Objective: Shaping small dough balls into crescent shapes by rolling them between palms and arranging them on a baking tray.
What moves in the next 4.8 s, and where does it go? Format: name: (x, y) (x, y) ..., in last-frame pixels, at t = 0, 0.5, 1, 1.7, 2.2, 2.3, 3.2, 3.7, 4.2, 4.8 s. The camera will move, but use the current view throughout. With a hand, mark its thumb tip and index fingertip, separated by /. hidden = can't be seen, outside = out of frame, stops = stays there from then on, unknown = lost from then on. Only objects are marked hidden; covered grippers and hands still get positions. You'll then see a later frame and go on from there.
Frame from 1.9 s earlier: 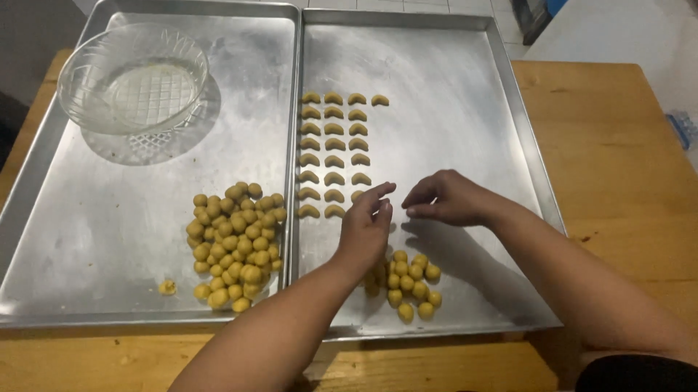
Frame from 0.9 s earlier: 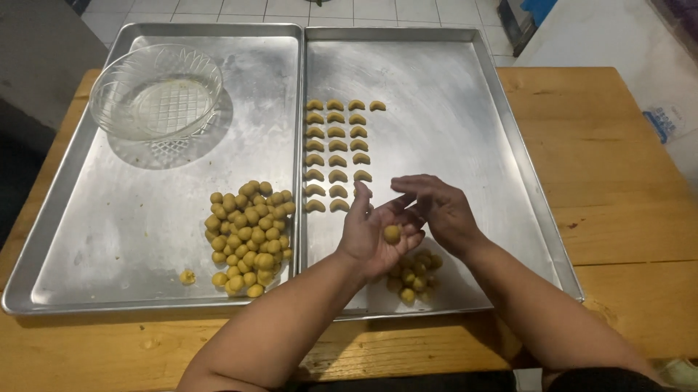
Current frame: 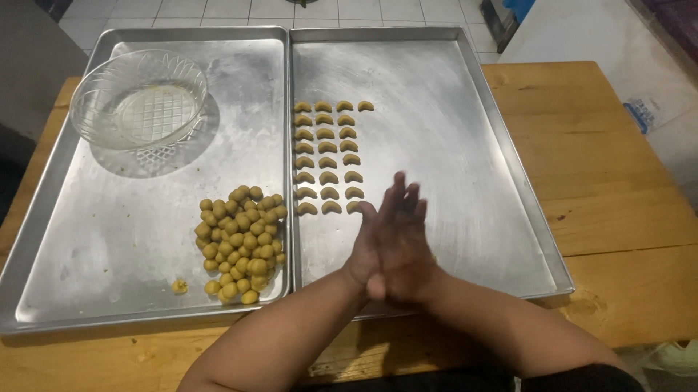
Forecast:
left hand: (372, 307)/(388, 185) (348, 202)/(403, 219) (346, 191)/(421, 205) (361, 199)/(419, 191) (344, 201)/(401, 204) (343, 203)/(407, 205) (368, 222)/(425, 175) (365, 219)/(418, 199) (358, 214)/(424, 202) (372, 235)/(427, 195)
right hand: (385, 284)/(399, 187) (371, 332)/(384, 217) (389, 294)/(402, 195) (371, 308)/(393, 207) (422, 242)/(424, 171) (399, 252)/(415, 178) (397, 275)/(419, 186) (391, 320)/(393, 211) (388, 310)/(410, 202) (415, 257)/(443, 175)

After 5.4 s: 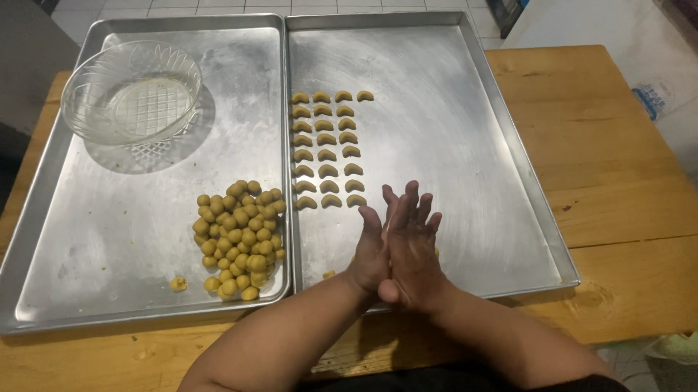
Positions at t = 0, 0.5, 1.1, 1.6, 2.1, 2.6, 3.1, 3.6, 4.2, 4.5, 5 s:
yellow dough piece: hidden (395, 242) (401, 246) (391, 236) (391, 241) (400, 136) (384, 95) stops
yellow dough piece: (432, 254) (432, 254) (432, 254) (432, 254) (432, 254) (432, 254) (432, 254) (432, 254) (432, 254) (427, 253) (416, 256)
left hand: (379, 262)/(422, 177) (338, 195)/(405, 181) (389, 194)/(404, 178) (347, 194)/(392, 186) (353, 194)/(401, 190) (385, 199)/(397, 193) (382, 199)/(392, 193) (383, 199)/(392, 192) (382, 194)/(385, 186) (399, 203)/(401, 194) (416, 210)/(426, 212)
right hand: (384, 305)/(398, 196) (406, 242)/(418, 196) (402, 249)/(397, 239) (399, 249)/(392, 224) (398, 248)/(389, 232) (400, 142)/(404, 137) (384, 100)/(386, 95) (382, 102)/(387, 88) (420, 222)/(411, 209) (433, 269)/(420, 246) (408, 271)/(409, 252)

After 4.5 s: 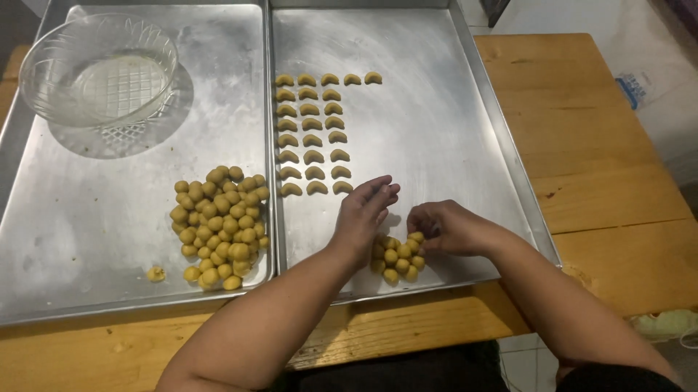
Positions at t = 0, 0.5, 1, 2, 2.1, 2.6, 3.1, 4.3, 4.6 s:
yellow dough piece: (416, 237) (405, 239) (394, 233) (372, 222) (368, 214) hidden hidden (385, 239) hidden
left hand: (388, 187)/(390, 178) (406, 192)/(416, 195) (410, 196)/(410, 191) (375, 174)/(395, 175) (369, 169)/(390, 166) (330, 176)/(372, 185) (341, 184)/(396, 182) (329, 178)/(399, 193) (344, 171)/(402, 186)
right hand: (421, 253)/(409, 231) (397, 255)/(397, 236) (388, 228)/(386, 213) (408, 237)/(410, 227) (406, 246)/(406, 238) (348, 293)/(349, 192) (380, 251)/(402, 165) (372, 258)/(392, 177) (353, 289)/(374, 190)

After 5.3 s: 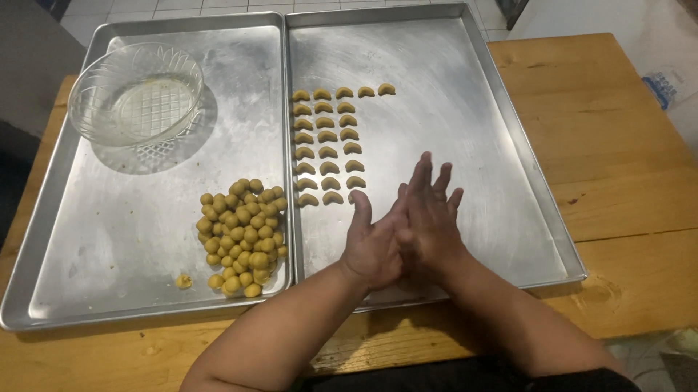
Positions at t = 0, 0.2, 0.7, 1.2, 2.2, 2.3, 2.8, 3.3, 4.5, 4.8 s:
yellow dough piece: hidden hidden hidden hidden hidden hidden hidden hidden (402, 252) (402, 197)
left hand: (341, 181)/(424, 171) (344, 182)/(426, 170) (352, 213)/(427, 176) (349, 179)/(425, 160) (368, 233)/(436, 163) (368, 214)/(422, 188) (363, 202)/(421, 187) (384, 242)/(427, 168) (383, 190)/(396, 170) (396, 198)/(399, 186)
right hand: (402, 241)/(422, 164) (366, 300)/(387, 197) (377, 297)/(397, 200) (395, 263)/(421, 177) (391, 262)/(426, 174) (378, 325)/(395, 204) (394, 257)/(429, 174) (395, 269)/(419, 183) (406, 256)/(399, 243) (403, 246)/(400, 241)

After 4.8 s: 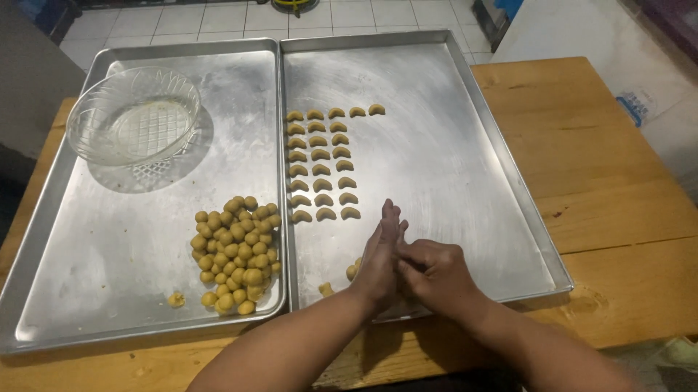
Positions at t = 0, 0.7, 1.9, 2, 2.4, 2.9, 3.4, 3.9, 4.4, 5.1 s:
yellow dough piece: (391, 212) (390, 124) (394, 111) stops
yellow dough ball: hidden hidden hidden hidden hidden (374, 261) (386, 252) (377, 251) hidden hidden
left hand: (383, 213)/(387, 202) (372, 203)/(378, 197) (368, 204)/(375, 198) (368, 203)/(374, 197) (364, 198)/(376, 193) (357, 196)/(367, 189) (383, 206)/(401, 205) (355, 199)/(402, 199) (318, 194)/(389, 194) (330, 194)/(396, 198)
right hand: (392, 260)/(390, 255) (388, 125)/(391, 125) (412, 120)/(416, 117) (412, 143)/(413, 140) (384, 264)/(379, 250) (370, 265)/(370, 261) (387, 254)/(383, 246) (376, 260)/(374, 250) (374, 254)/(392, 185) (361, 327)/(372, 219)

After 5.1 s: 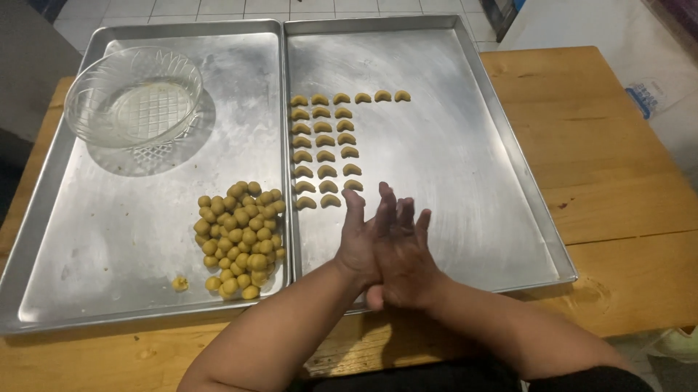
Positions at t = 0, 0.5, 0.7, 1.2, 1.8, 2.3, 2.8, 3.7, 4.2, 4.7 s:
left hand: (340, 178)/(407, 182) (330, 193)/(430, 176) (343, 193)/(421, 190) (357, 192)/(393, 204) (343, 187)/(418, 190) (352, 207)/(424, 195) (351, 201)/(410, 198) (343, 209)/(423, 179) (350, 220)/(417, 189) (355, 198)/(420, 192)
right hand: (368, 312)/(381, 205) (372, 249)/(398, 186) (369, 270)/(406, 177) (362, 312)/(383, 208) (392, 241)/(427, 166) (396, 247)/(430, 165) (385, 264)/(415, 179) (377, 248)/(415, 176) (380, 310)/(395, 200) (381, 315)/(396, 202)

